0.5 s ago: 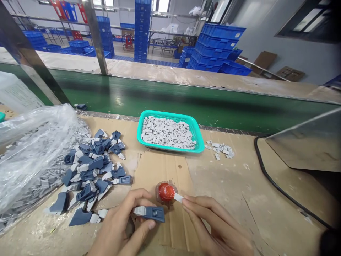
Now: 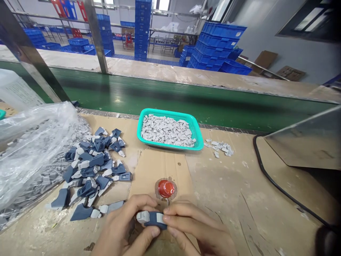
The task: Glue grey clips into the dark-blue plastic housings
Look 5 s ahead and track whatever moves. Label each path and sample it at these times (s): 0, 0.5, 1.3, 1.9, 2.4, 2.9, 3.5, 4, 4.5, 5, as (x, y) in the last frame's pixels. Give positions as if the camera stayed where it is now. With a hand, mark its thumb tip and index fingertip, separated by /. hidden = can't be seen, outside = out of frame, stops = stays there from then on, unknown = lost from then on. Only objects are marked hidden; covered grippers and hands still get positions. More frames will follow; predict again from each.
dark-blue plastic housing: (152, 218) (138, 180) (113, 99) (113, 99) (113, 99) (113, 99) (113, 99) (113, 99) hidden hidden
dark-blue plastic housing: hidden hidden (118, 127) (125, 151) (138, 202) (146, 204) (150, 210) (148, 221) (118, 148) (110, 123)
small grey clip: hidden hidden hidden hidden (177, 189) (176, 188) (181, 195) (159, 220) hidden hidden
left hand: (157, 222)/(155, 205) (136, 171)/(139, 161) (120, 129)/(123, 123) unknown

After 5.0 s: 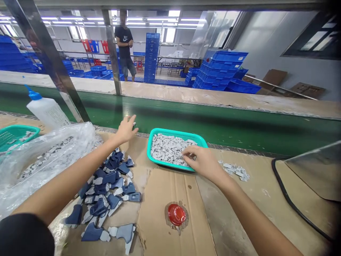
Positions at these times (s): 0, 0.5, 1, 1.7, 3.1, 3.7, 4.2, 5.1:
dark-blue plastic housing: (125, 147) (120, 127) (120, 127) (120, 127) hidden hidden hidden hidden
dark-blue plastic housing: hidden hidden hidden (142, 214) (150, 209) (145, 124) (116, 126) (116, 126)
dark-blue plastic housing: (134, 197) (134, 197) (134, 197) (134, 197) (134, 197) (134, 197) (132, 206) (130, 217)
small grey clip: hidden (162, 248) (173, 234) (185, 218) hidden hidden hidden hidden
left hand: (139, 129)/(137, 119) (167, 253)/(163, 244) (144, 198)/(151, 187) (144, 216)/(138, 202) (144, 178)/(141, 163) (146, 127)/(146, 117) (119, 206)/(135, 199) (157, 226)/(153, 209)
right hand: (185, 157)/(182, 158) (170, 228)/(166, 219) unknown

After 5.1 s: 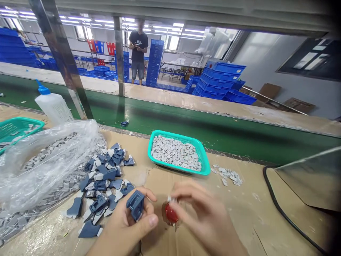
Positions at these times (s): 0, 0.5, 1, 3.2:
dark-blue plastic housing: (136, 205) (147, 254) (148, 222) (140, 203)
small grey clip: (170, 198) (171, 254) (184, 215) hidden
left hand: (159, 214)/(154, 202) outside (152, 228)/(160, 206) (135, 192)/(142, 171)

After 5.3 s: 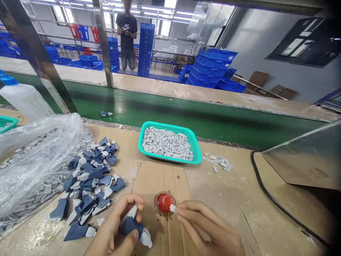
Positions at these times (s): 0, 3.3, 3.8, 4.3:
dark-blue plastic housing: (133, 227) (109, 114) stops
dark-blue plastic housing: hidden hidden (123, 219) (120, 226)
left hand: (142, 221)/(140, 198) (155, 238)/(151, 225) unknown
right hand: (187, 215)/(176, 210) (170, 213)/(149, 219) unknown

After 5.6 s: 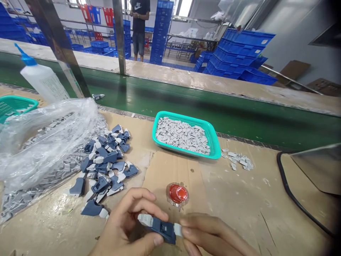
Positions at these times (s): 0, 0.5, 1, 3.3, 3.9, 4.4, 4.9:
dark-blue plastic housing: (159, 227) (147, 199) (136, 172) (113, 96) (113, 96) (113, 96) hidden
dark-blue plastic housing: hidden hidden hidden (117, 185) (150, 220) (160, 239) (141, 171)
small grey clip: hidden hidden hidden (188, 195) (180, 212) (170, 236) hidden

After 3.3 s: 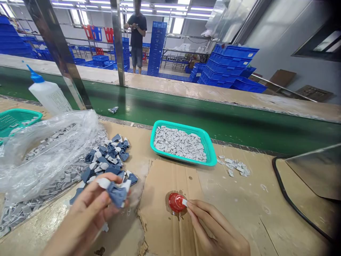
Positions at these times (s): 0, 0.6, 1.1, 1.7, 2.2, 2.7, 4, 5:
dark-blue plastic housing: (116, 192) (147, 224) (155, 242) (138, 179) (142, 113) (141, 108) stops
small grey clip: (185, 203) (177, 220) (167, 243) hidden hidden hidden hidden hidden
left hand: (110, 185)/(112, 176) (161, 238)/(156, 229) outside/(162, 252) (140, 169)/(143, 158) (144, 108)/(141, 106) (109, 172)/(117, 167) (167, 241)/(164, 220) (158, 236)/(163, 225)

